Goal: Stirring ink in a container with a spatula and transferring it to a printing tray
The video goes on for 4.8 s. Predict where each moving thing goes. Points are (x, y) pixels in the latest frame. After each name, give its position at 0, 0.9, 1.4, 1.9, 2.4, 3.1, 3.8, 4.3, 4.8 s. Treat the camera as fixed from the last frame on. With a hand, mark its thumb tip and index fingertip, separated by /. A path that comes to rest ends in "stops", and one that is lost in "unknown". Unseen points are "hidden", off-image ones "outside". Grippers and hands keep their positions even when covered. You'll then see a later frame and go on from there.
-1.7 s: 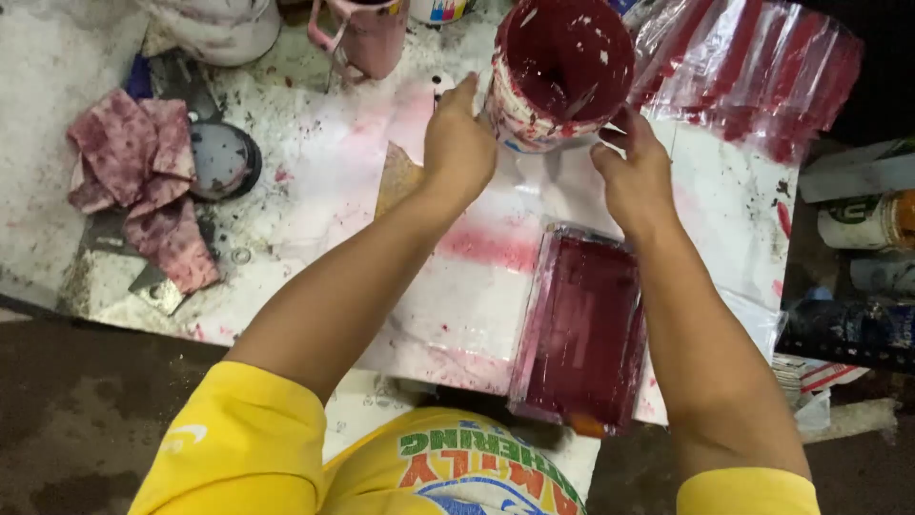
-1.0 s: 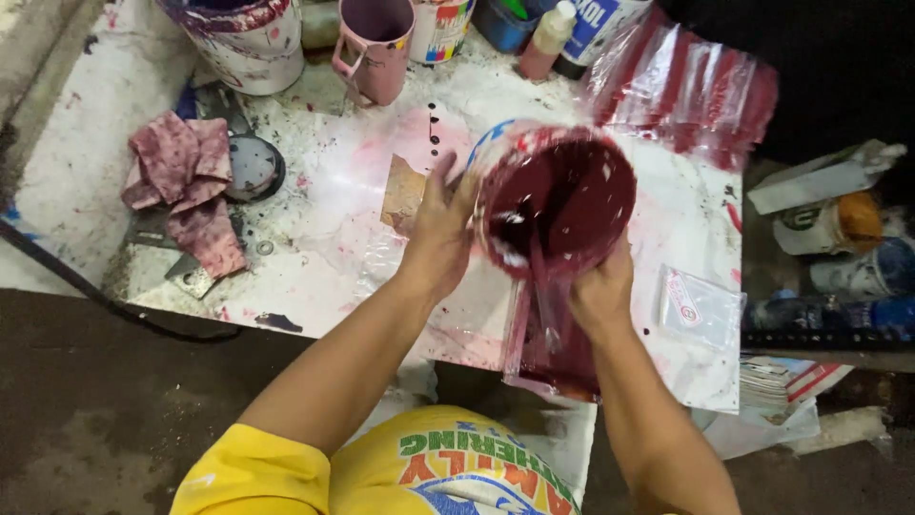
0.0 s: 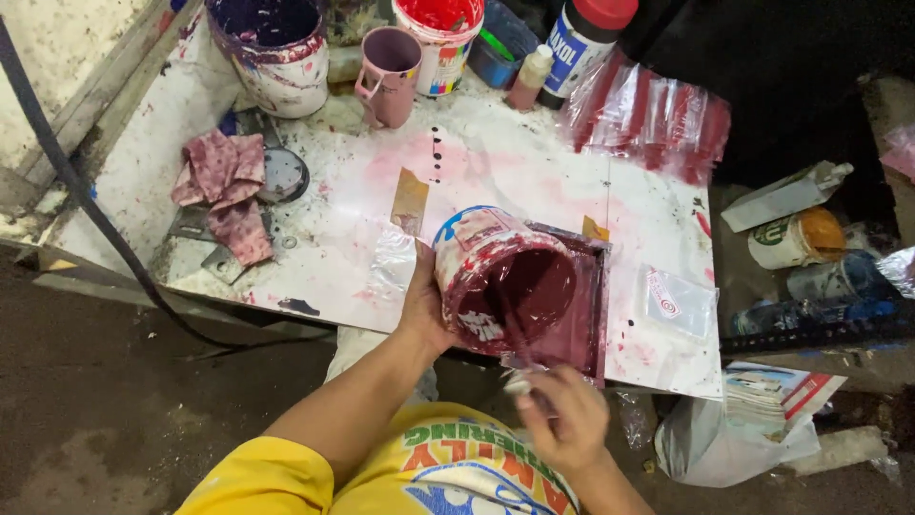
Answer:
white tub of maroon ink: (503, 279) (496, 286) (486, 289) (494, 292) (495, 294) (494, 301) stops
ink-coated spatula: (516, 340) (538, 343) (542, 328) (539, 349) (560, 334) (560, 339) (556, 338) (535, 358) (550, 342)
left hand: (422, 242)/(484, 244) (435, 249)/(467, 257) (422, 251)/(455, 256) (432, 252)/(467, 254) (437, 252)/(464, 257) (437, 257)/(467, 266) stops
right hand: (520, 397)/(523, 382) (548, 370)/(546, 352) (551, 355)/(553, 338) (565, 370)/(554, 360) (578, 361)/(580, 349) (567, 364)/(569, 345) (561, 367)/(559, 349) (551, 375)/(539, 362) (569, 371)/(561, 350)

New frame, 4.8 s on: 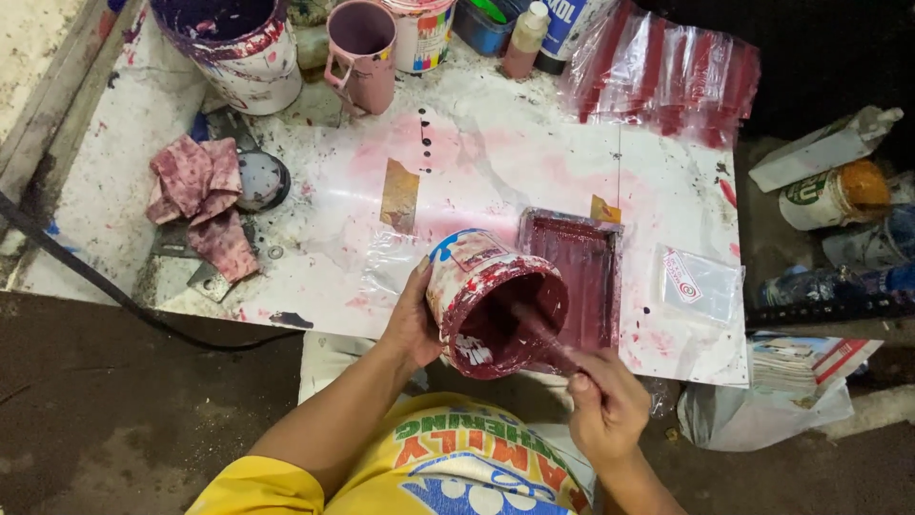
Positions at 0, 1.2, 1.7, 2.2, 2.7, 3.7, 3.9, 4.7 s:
ink-coated spatula: (558, 348) (540, 364) (545, 361) (558, 355) (532, 367) (560, 356) (532, 366) (524, 367)
right hand: (578, 382)/(569, 357) (552, 383)/(543, 372) (575, 394)/(563, 371) (564, 382)/(560, 365) (565, 394)/(551, 377) (625, 410)/(610, 382) (564, 398)/(554, 384) (553, 399)/(546, 379)

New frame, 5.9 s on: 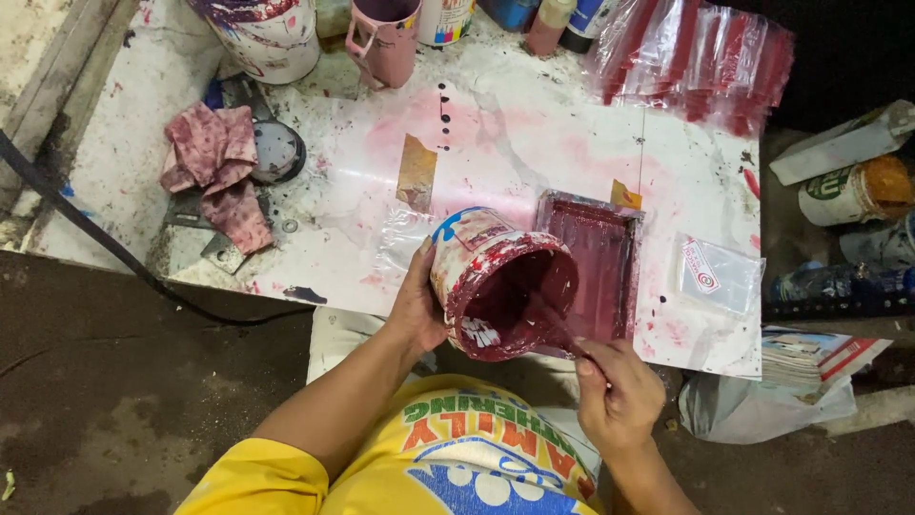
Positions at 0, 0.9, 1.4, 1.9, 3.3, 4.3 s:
white tub of maroon ink: (503, 282) (450, 271) (401, 256) (404, 247) (448, 240) (456, 246)
ink-coated spatula: (568, 338) (516, 329) (465, 301) (465, 292) (506, 277) (512, 283)
pink plastic mug: (383, 37) (383, 37) (383, 37) (382, 13) (545, 165) (567, 188)
left hand: (432, 242)/(469, 244) (374, 237)/(413, 229) (313, 226)/(364, 223) (315, 218)/(374, 225) (367, 227)/(414, 220) (372, 228)/(428, 227)
right hand: (583, 364)/(582, 346) (603, 237)/(583, 214) (402, 115)/(395, 85) (355, 97)/(352, 61) (553, 224)/(553, 229) (563, 251)/(584, 263)

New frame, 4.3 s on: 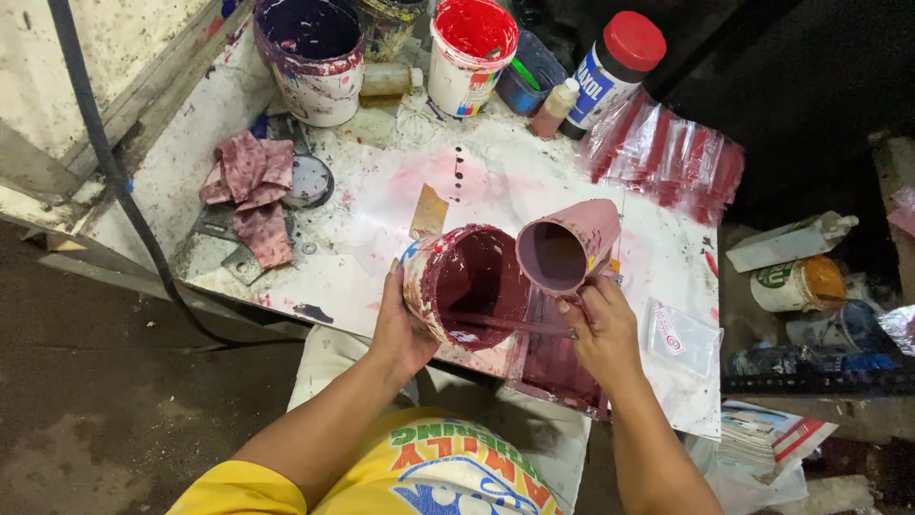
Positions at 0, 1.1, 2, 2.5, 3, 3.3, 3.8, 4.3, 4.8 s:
white tub of maroon ink: (465, 286) (464, 291) (465, 289) (466, 290) (464, 288) (461, 283) (411, 279) (418, 275) (452, 282)
ink-coated spatula: (512, 325) (513, 329) (513, 328) (513, 328) (512, 326) (512, 321) (467, 316) (470, 310) (500, 321)
pink plastic mug: (568, 246) (568, 250) (568, 251) (567, 253) (561, 249) (560, 201) (467, 123) (463, 110) (463, 110)
left hand: (395, 260)/(440, 267) (397, 264)/(439, 272) (399, 262)/(440, 274) (399, 266)/(437, 275) (399, 266)/(439, 272) (392, 261)/(429, 261) (333, 247)/(383, 248) (343, 243)/(391, 246) (389, 250)/(440, 252)
right hand: (560, 300)/(576, 313) (558, 305)/(574, 312) (558, 304)/(572, 309) (557, 305)/(570, 309) (559, 302)/(574, 311) (559, 251)/(558, 265) (482, 150)/(476, 155) (507, 147)/(498, 149) (517, 313)/(524, 287)

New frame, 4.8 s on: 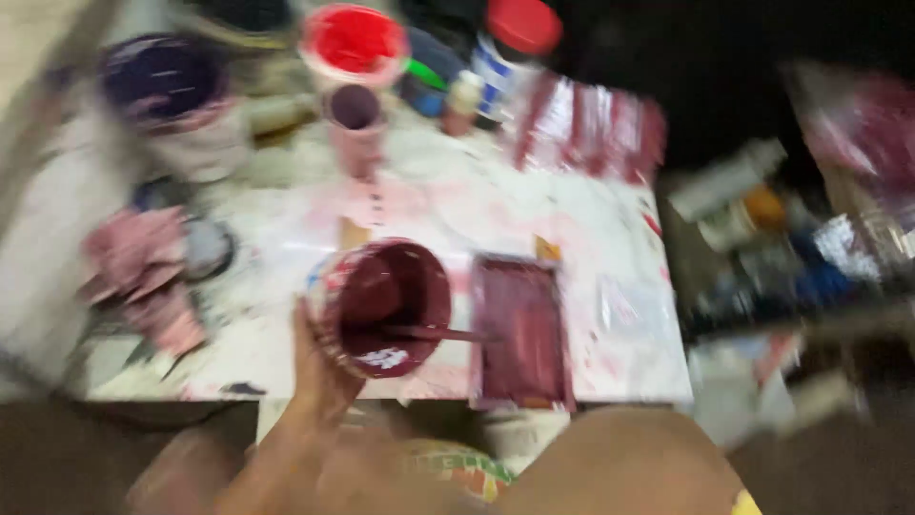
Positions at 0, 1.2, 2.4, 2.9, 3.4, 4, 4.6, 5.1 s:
white tub of maroon ink: (380, 308) (437, 309) (441, 319) (439, 325) stops
ink-coated spatula: (440, 335) (496, 364) (483, 389) (486, 389) (504, 362) (508, 362) (495, 379) (501, 369)
left hand: (300, 296)/(362, 278) (361, 283)/(395, 276) (369, 291)/(409, 289) stops
right hand: (438, 343)/(440, 313) (518, 403)/(510, 376) (491, 409)/(478, 388) (505, 406)/(494, 388) (515, 388)/(515, 371) (518, 397)/(517, 376) (520, 402)/(510, 384) (500, 400)/(502, 380)

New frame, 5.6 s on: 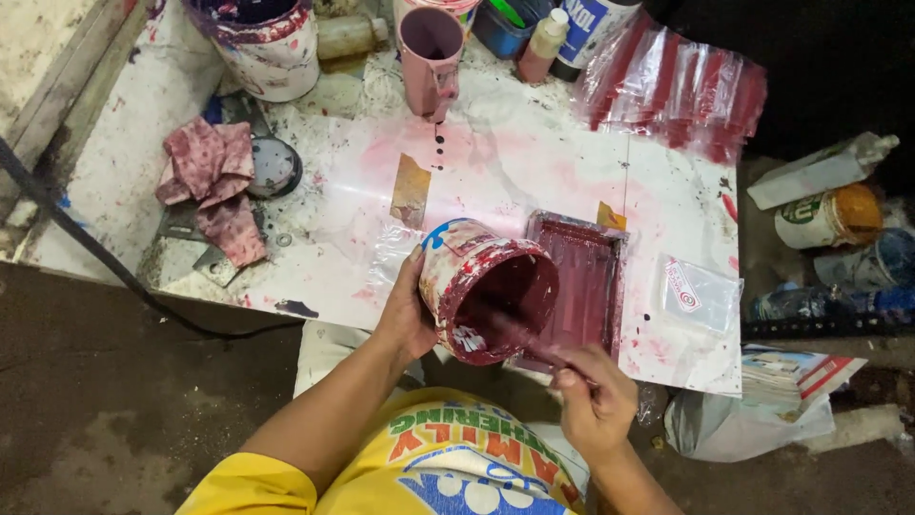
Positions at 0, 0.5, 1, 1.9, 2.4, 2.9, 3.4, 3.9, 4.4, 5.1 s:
ink-coated spatula: (540, 348) (532, 352) (556, 341) (529, 367) (551, 343) (525, 370) (549, 345) (525, 364) (537, 353) (543, 356)
right hand: (566, 373)/(555, 355) (563, 372)/(551, 357) (561, 371)/(562, 346) (546, 387)/(534, 366) (563, 381)/(561, 356) (540, 392)/(528, 371) (571, 380)/(564, 356) (541, 383)/(532, 369) (577, 380)/(563, 362) (579, 386)/(565, 365)

